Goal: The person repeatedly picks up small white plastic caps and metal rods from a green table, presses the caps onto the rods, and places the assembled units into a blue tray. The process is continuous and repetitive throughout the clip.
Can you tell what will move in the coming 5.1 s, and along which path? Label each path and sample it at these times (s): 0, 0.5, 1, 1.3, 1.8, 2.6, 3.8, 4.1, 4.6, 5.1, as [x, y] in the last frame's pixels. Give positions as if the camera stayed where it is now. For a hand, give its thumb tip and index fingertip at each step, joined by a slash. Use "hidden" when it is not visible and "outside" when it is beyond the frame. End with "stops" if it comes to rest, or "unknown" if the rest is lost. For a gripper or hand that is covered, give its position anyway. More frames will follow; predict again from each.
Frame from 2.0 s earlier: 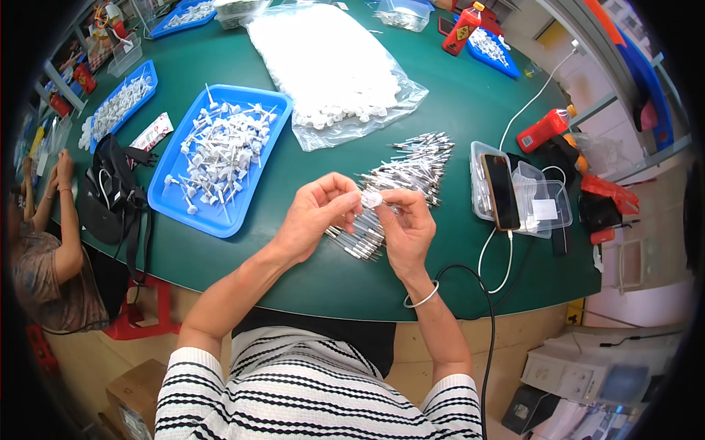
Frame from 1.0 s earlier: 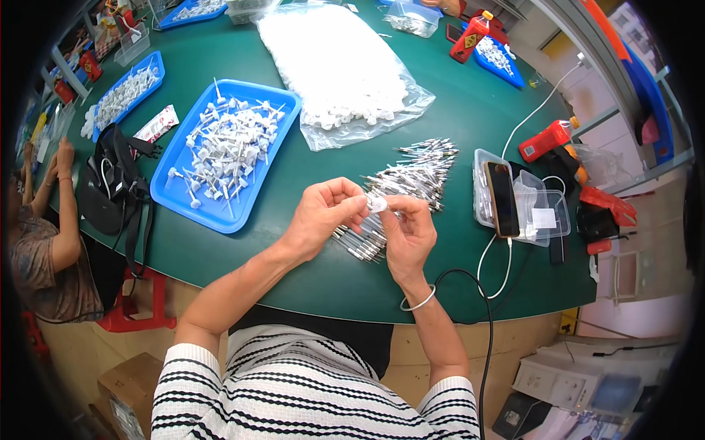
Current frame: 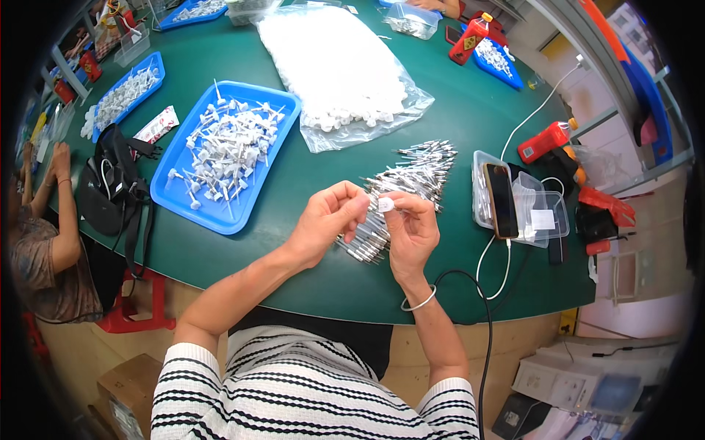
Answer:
thin metal rod with white sleeve: hidden hidden hidden hidden hidden [429, 194] [405, 190] [400, 196] [395, 200] [395, 202]
left hand: [365, 197]/[367, 207] [363, 190]/[361, 202] [245, 107]/[235, 107] [332, 153]/[329, 151] [336, 123]/[344, 121] [341, 120]/[340, 115] [366, 199]/[369, 193] [369, 194]/[371, 192] [366, 190]/[366, 192] [364, 190]/[365, 192]
right hand: [383, 210]/[394, 203] [377, 210]/[391, 190] [432, 210]/[431, 207] [407, 212]/[414, 213] [427, 225]/[432, 225] [420, 195]/[419, 187] [398, 191]/[401, 184] [390, 197]/[396, 191] [385, 199]/[393, 197] [384, 201]/[392, 199]

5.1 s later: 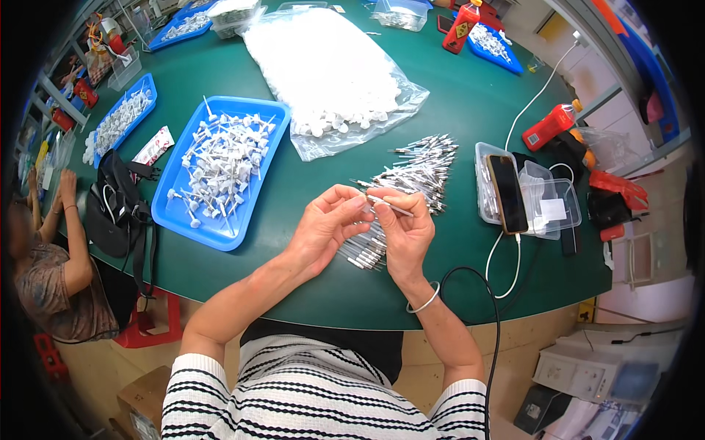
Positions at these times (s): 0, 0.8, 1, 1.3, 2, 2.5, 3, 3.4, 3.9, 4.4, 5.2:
thin metal rod with white sleeve: [391, 207] [411, 200] [406, 202] [401, 205] [395, 208] [394, 209] [393, 210] [392, 205] [392, 204] [394, 205] [388, 207]
right hand: [379, 207]/[388, 204] [400, 200]/[406, 197] [394, 203]/[399, 197] [386, 204]/[392, 200] [379, 207]/[389, 203] [378, 209]/[389, 204] [379, 212]/[389, 208] [381, 206]/[390, 202] [385, 206]/[392, 202] [381, 205]/[389, 203] [374, 210]/[385, 207]

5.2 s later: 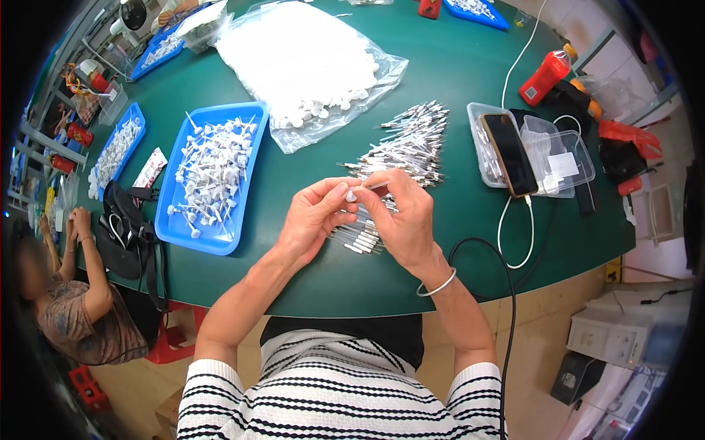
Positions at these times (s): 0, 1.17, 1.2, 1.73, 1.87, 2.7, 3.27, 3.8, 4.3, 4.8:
thin metal rod with white sleeve: [373, 186] [372, 187] [371, 187] [371, 188] [372, 189] [370, 192] [377, 191] [371, 192] [366, 194] [362, 196]
left hand: [342, 184]/[358, 184] [340, 184]/[356, 185] [340, 184]/[356, 185] [341, 183]/[356, 184] [341, 183]/[355, 183] [341, 185]/[354, 184] [342, 188]/[346, 174] [344, 193]/[346, 172] [344, 196]/[347, 181] [345, 201]/[346, 182]
right hand: [359, 192]/[370, 187] [359, 192]/[368, 187] [359, 192]/[368, 187] [361, 192]/[371, 189] [362, 192]/[372, 188] [359, 195]/[366, 189] [362, 196]/[364, 191] [362, 198]/[364, 193] [364, 197]/[369, 196] [359, 199]/[364, 200]

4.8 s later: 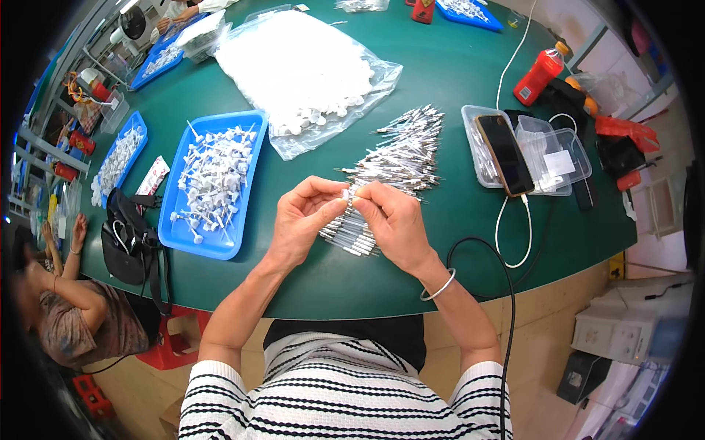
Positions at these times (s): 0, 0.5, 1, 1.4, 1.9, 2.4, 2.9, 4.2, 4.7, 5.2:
left hand: [342, 204]/[344, 186] [347, 212]/[347, 194] [346, 214]/[350, 196] [346, 211]/[350, 190] [343, 203]/[335, 187] [341, 199]/[332, 192] [339, 197]/[335, 192] [333, 199]/[331, 199] [333, 200]/[335, 202] [330, 188]/[334, 194]
right hand: [356, 202]/[362, 203] [360, 206]/[352, 208] [358, 209]/[350, 205] [360, 203]/[350, 202] [360, 200]/[360, 190] [355, 206]/[357, 192] [355, 205]/[359, 193] [350, 214]/[353, 204] [350, 220]/[352, 208] [353, 214]/[356, 204]

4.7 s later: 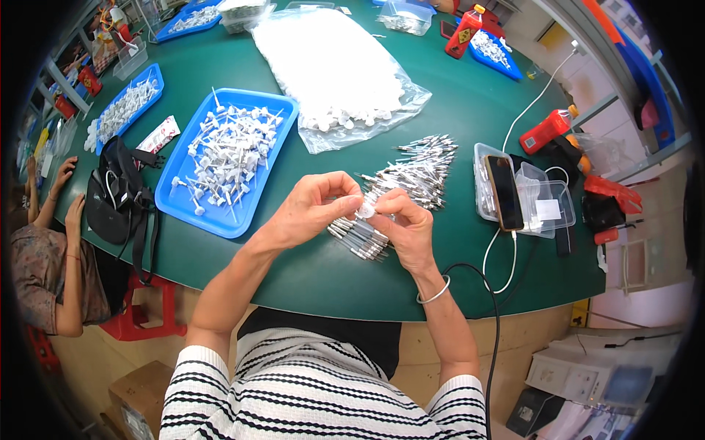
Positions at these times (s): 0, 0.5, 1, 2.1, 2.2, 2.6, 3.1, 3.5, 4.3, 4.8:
small white plastic cap: [367, 208] [373, 205] [374, 202] [270, 116] [220, 126] hidden hidden hidden hidden hidden
thin metal rod with white sleeve: hidden hidden hidden [261, 104] [208, 112] hidden hidden hidden hidden hidden
thin metal rod with white sleeve: hidden hidden hidden hidden hidden hidden hidden [402, 180] [447, 178] [459, 178]
left hand: [359, 201]/[358, 204] [360, 190]/[360, 195] [365, 197]/[362, 199] [261, 125]/[258, 127] [226, 127]/[223, 126] [313, 196]/[313, 191] [363, 177]/[363, 174] [371, 186]/[369, 181] [354, 120]/[357, 116] [367, 123]/[366, 119]
right hand: [367, 223]/[372, 212] [371, 219]/[377, 209] [374, 214]/[381, 208] [408, 191]/[414, 170] [415, 187]/[419, 168] [420, 202]/[420, 198] [408, 191]/[409, 187] [400, 196]/[399, 180] [439, 175]/[432, 170] [447, 175]/[442, 169]

